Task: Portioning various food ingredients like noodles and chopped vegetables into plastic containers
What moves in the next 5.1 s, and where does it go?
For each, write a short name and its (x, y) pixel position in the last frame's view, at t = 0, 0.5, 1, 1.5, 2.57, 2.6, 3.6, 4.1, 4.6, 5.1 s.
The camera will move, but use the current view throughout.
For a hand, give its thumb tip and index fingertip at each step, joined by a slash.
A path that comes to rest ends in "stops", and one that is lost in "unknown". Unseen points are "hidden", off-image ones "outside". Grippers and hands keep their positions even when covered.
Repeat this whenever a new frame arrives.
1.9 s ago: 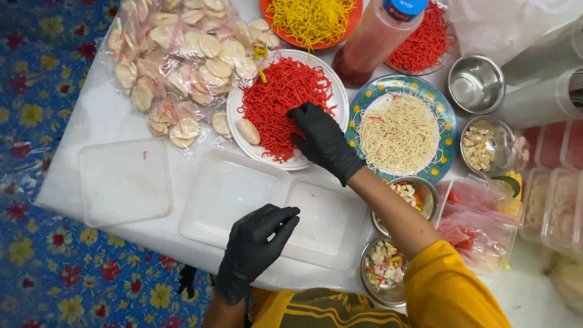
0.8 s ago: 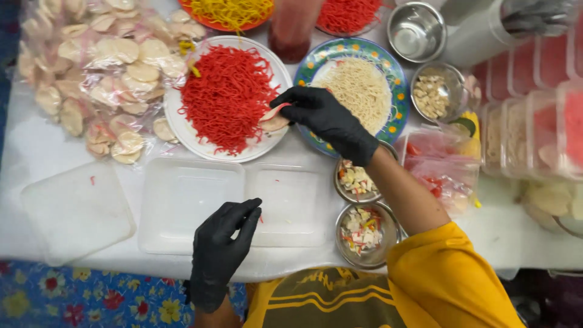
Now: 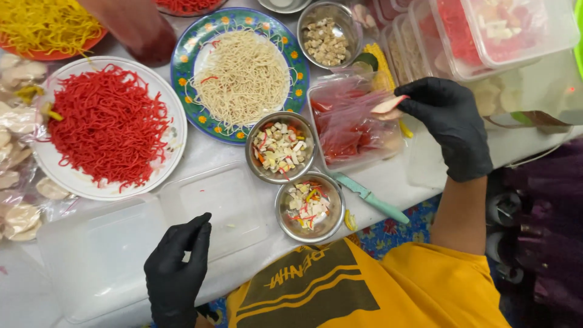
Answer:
pink-edged fish cake slice: (388, 107) (428, 138) (396, 137) stops
left hand: (205, 228)/(206, 214) (221, 220)/(223, 206) (213, 224)/(215, 209) (187, 240)/(184, 230) (139, 244)/(136, 238) (138, 244)/(137, 238) (131, 240)/(126, 232) (136, 241)/(130, 232) (133, 239)/(127, 230) (141, 238)/(137, 228)
right hand: (400, 103)/(403, 91) (440, 137)/(441, 131) (424, 128)/(427, 117) (226, 161)/(209, 144) (124, 140)/(108, 133) (122, 137)/(106, 131) (100, 136)/(52, 106) (87, 116)/(70, 110) (134, 153)/(85, 123) (112, 151)/(64, 120)

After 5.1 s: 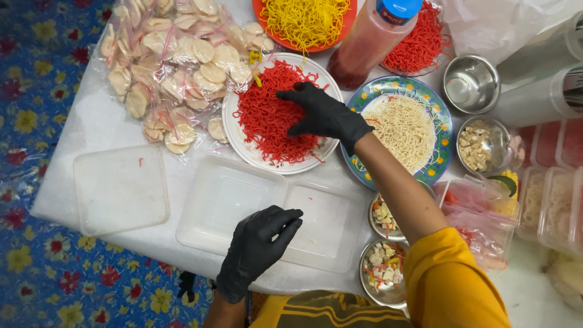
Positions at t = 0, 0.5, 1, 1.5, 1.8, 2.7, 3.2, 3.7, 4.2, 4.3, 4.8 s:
large handful of red noodles: hidden hidden (296, 111) (307, 115) (335, 196) (326, 221) (328, 220) (330, 220) (329, 218) (328, 217) (334, 223)
left hand: (299, 222)/(301, 212) (298, 225)/(301, 215) (298, 228)/(302, 218) (284, 225)/(290, 213) (275, 231)/(280, 220) (318, 240)/(322, 228) (320, 227)/(319, 209) (320, 227)/(323, 213) (339, 230)/(330, 207) (335, 225)/(329, 206) (323, 225)/(326, 217)
right hand: (290, 135)/(276, 94) (294, 131)/(284, 113) (288, 123)/(282, 104) (296, 132)/(290, 108) (328, 204)/(317, 178) (338, 225)/(334, 207) (341, 224)/(339, 208) (345, 221)/(343, 203) (341, 226)/(339, 204) (339, 227)/(336, 204) (353, 217)/(349, 202)

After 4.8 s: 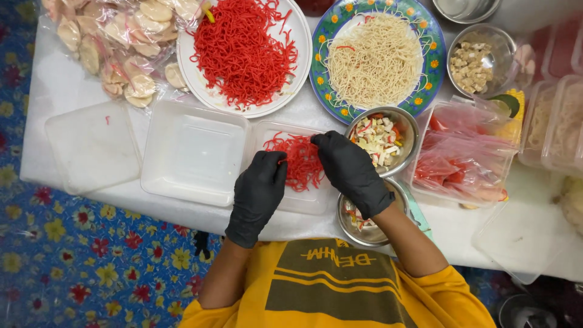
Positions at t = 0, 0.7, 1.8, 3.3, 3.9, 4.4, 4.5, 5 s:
left hand: (283, 163)/(285, 153) (287, 172)/(288, 148) (291, 174)/(292, 164) (279, 186)/(282, 171) (293, 168)/(295, 150) (300, 167)/(296, 160) (313, 175)/(308, 161) (289, 179)/(289, 169)
right hand: (319, 154)/(314, 138) (296, 174)/(298, 155) (317, 171)/(317, 170) (311, 176)/(299, 162) (327, 169)/(319, 153) (338, 167)/(330, 153) (336, 167)/(330, 153) (325, 172)/(317, 159)

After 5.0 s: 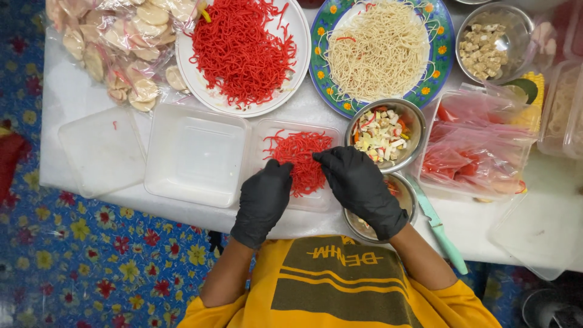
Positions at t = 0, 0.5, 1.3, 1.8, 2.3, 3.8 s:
left hand: (290, 176)/(291, 166) (307, 160)/(302, 144) (280, 173)/(279, 163) (282, 188)/(278, 179) (280, 176)/(274, 164) (276, 177)/(280, 154)
right hand: (326, 169)/(317, 155) (329, 166)/(322, 152) (309, 168)/(307, 157) (298, 173)/(301, 155) (294, 174)/(298, 160) (323, 164)/(319, 152)

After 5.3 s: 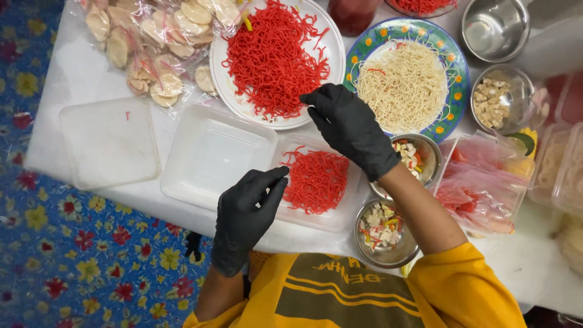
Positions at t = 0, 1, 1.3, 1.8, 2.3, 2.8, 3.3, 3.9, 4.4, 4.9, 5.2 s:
small handful of red noodles: hidden hidden hidden hidden (282, 82) (290, 77) (314, 163) (309, 167) hidden hidden hidden
left hand: (281, 180)/(285, 172) (262, 164)/(265, 149) (264, 165)/(267, 156) (266, 167)/(270, 159) (265, 168)/(269, 159) (269, 171)/(273, 160) (271, 186)/(274, 176) (301, 196)/(304, 182) (311, 177)/(306, 162) (316, 178)/(312, 158) (310, 175)/(306, 170)
right hand: (310, 111)/(304, 101) (276, 66)/(268, 54) (272, 91)/(262, 65) (282, 77)/(275, 61) (279, 89)/(270, 72) (282, 87)/(278, 61) (314, 171)/(304, 150) (318, 176)/(312, 154) (328, 174)/(322, 153) (334, 174)/(326, 151) (334, 176)/(327, 157)

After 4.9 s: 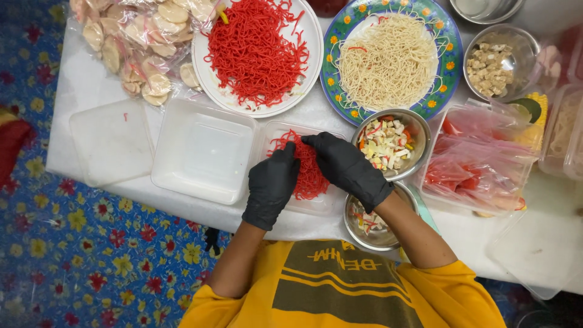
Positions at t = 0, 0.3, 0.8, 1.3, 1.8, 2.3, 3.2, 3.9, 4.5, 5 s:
left hand: (297, 162)/(292, 143) (289, 159)/(284, 154) (280, 172)/(274, 158) (292, 174)/(291, 157) (283, 173)/(279, 166) (282, 181)/(284, 164) (275, 188)/(281, 173) (273, 190)/(275, 166) (290, 174)/(283, 152) (280, 189)/(288, 164)
right hand: (314, 156)/(304, 135) (313, 159)/(306, 140) (312, 163)/(303, 147) (313, 161)/(310, 147) (314, 161)/(310, 152) (313, 162)/(310, 153) (318, 157)/(321, 150) (303, 169)/(293, 160) (323, 172)/(308, 155) (322, 172)/(300, 147)

